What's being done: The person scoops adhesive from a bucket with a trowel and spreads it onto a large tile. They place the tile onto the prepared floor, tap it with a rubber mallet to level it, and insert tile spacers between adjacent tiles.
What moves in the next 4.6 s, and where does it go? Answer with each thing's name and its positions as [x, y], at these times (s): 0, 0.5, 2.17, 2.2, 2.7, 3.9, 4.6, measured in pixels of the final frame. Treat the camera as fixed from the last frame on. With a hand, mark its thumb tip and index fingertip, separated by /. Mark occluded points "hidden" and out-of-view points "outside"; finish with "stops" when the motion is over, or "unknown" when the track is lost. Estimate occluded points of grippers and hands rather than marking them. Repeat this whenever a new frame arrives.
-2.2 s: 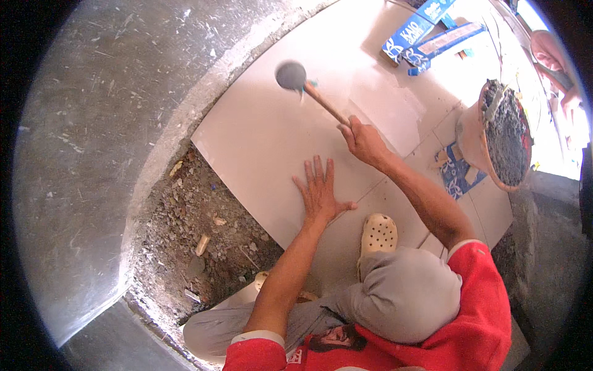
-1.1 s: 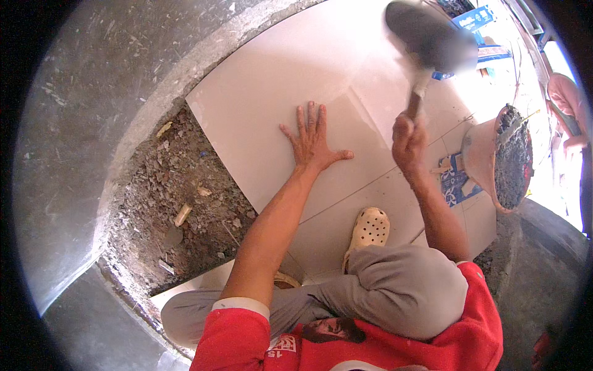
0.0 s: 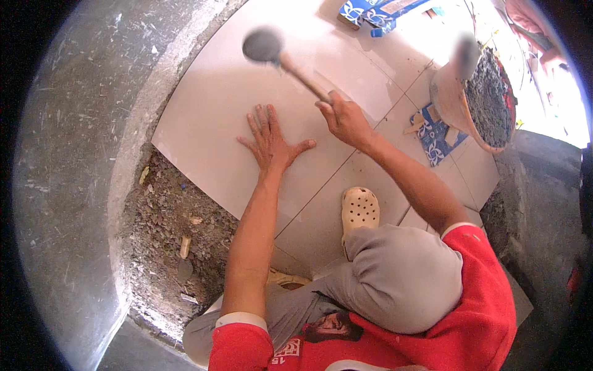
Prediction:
rubber mallet with wooden handle: [287, 65] [270, 27] outside [270, 12] [258, 85] [277, 93] [301, 102]
left hand: [313, 146]/[267, 106] [274, 149]/[225, 124] [280, 197]/[242, 164] [281, 196]/[242, 164] unknown
right hand: [319, 103]/[326, 100] [279, 73]/[281, 64] [292, 68]/[287, 64] [296, 68]/[293, 61] [298, 100]/[304, 96] [315, 120]/[322, 114] [325, 123]/[327, 118]

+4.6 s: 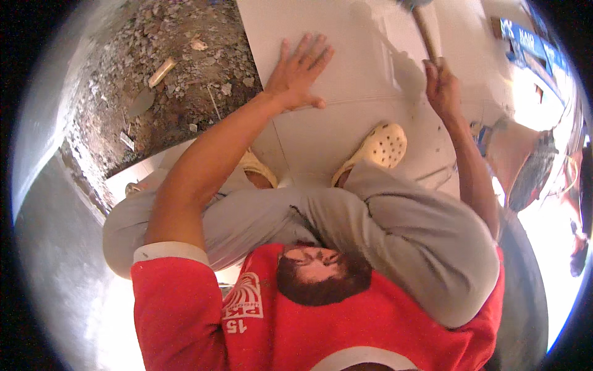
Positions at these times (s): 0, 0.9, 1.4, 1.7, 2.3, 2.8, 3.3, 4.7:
rubber mallet with wooden handle: [422, 23] [399, 10] outside outside hidden hidden outside [401, 19]
right hand: [426, 56]/[426, 54] [404, 44]/[409, 44] [419, 40]/[418, 50] [447, 1]/[451, 8] outside outside [402, 49]/[408, 59] [403, 74]/[408, 83]

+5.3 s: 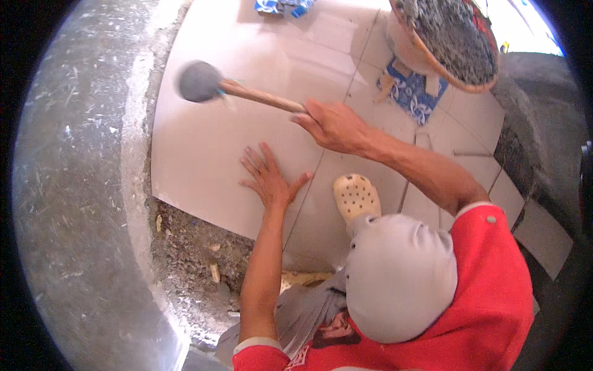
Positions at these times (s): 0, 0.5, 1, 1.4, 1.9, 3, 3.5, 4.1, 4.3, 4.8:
rubber mallet with wooden handle: [232, 89] [254, 97] [280, 94] [273, 86] [240, 91] [206, 72] [226, 87] [279, 90] [268, 89] [230, 118]
left hand: [310, 179]/[260, 147] [308, 176]/[258, 145] [318, 168]/[264, 137] [319, 170]/[263, 140] [319, 171]/[263, 142] [292, 154]/[233, 135] [296, 175]/[239, 150] [281, 233]/[256, 194] [283, 236]/[253, 195] unknown
right hand: [302, 124]/[311, 115] [303, 130]/[312, 122] [321, 125]/[330, 126] [314, 114]/[327, 111] [301, 119]/[313, 112] [238, 100]/[251, 105] [260, 111]/[275, 113] [313, 112]/[317, 106] [307, 114]/[314, 107] [262, 127]/[269, 125]

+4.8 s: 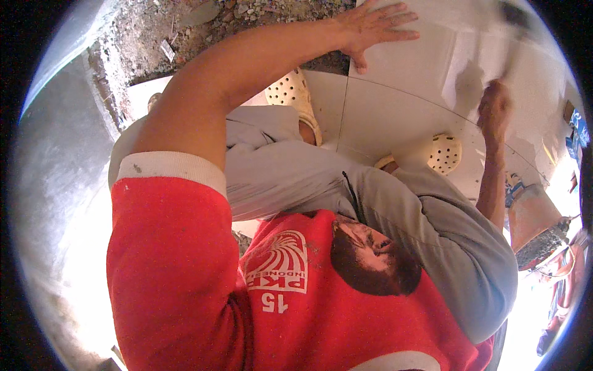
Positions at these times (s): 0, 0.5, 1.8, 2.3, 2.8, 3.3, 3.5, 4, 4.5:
rubber mallet with wooden handle: [511, 46] [524, 50] [522, 61] [513, 60] [476, 39] [494, 42] [508, 49] [539, 51] [533, 95]
right hand: [505, 79]/[497, 76] [505, 81]/[499, 83] [509, 97]/[502, 103] [497, 98]/[495, 98] [473, 87]/[479, 94] [474, 83]/[476, 94] [485, 80]/[478, 91] [511, 73]/[507, 82] [501, 111]/[501, 119]

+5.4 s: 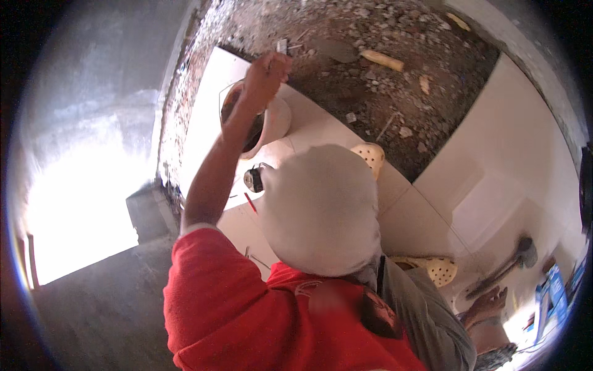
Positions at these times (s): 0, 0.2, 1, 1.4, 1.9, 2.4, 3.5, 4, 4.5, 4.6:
thin brown tile spacer strip: hidden hidden hidden hidden hidden hidden [394, 72] [489, 124] [491, 150] [491, 155]
short brown tile spacer strip: hidden hidden hidden hidden hidden hidden [399, 78] [500, 163] [499, 193] [498, 197]
left hand: [281, 60]/[288, 63] [313, 140]/[313, 139] [252, 188]/[250, 186] [239, 202]/[233, 203] [253, 145]/[252, 140] [259, 146]/[257, 147] [377, 94]/[381, 91] [487, 158]/[488, 160] [486, 189]/[490, 174] [494, 194]/[497, 181]
right hand: [499, 284]/[506, 284] [511, 276]/[521, 274] [557, 187]/[557, 185] [567, 167]/[563, 164] [565, 137]/[565, 134] [538, 123]/[540, 123] [393, 86]/[396, 93] [502, 180]/[508, 167] [497, 210]/[510, 207] [501, 213]/[510, 210]

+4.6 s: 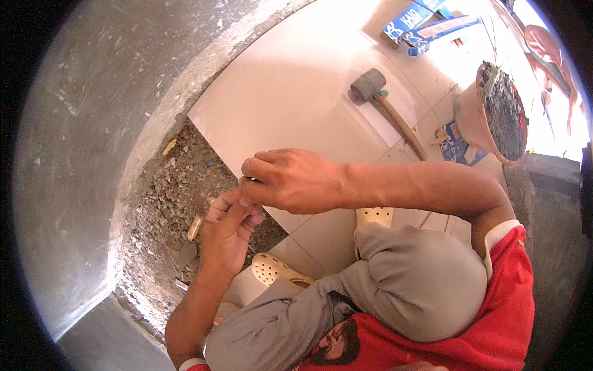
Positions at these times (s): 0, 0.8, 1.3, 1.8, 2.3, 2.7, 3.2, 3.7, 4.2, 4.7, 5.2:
thin brown tile spacer strip: [243, 178] [283, 163] [283, 163] [283, 163] [283, 163] [283, 163] [289, 160] [290, 161] [290, 163] [292, 165] [299, 159]
short brown tile spacer strip: [254, 192] [320, 156] [336, 151] [355, 147] [430, 105] [429, 105] [428, 106] [429, 105] [424, 105] stops
left hand: [250, 203]/[245, 193] [315, 168]/[311, 161] [328, 158]/[326, 160] [339, 160]/[336, 160] [274, 173]/[268, 161] [274, 175]/[263, 162] [284, 171]/[274, 165] [283, 170]/[278, 169] [287, 173]/[282, 170] [292, 171]/[287, 169] [301, 158]/[303, 157]
right hand: [262, 199]/[256, 191] [322, 160]/[323, 161] [336, 158]/[340, 158] [360, 145]/[360, 149] [430, 104]/[434, 105] [429, 105]/[435, 105] [428, 106]/[433, 106] [430, 109]/[435, 102] [333, 154]/[327, 147] [304, 161]/[304, 156] [305, 163]/[303, 156]

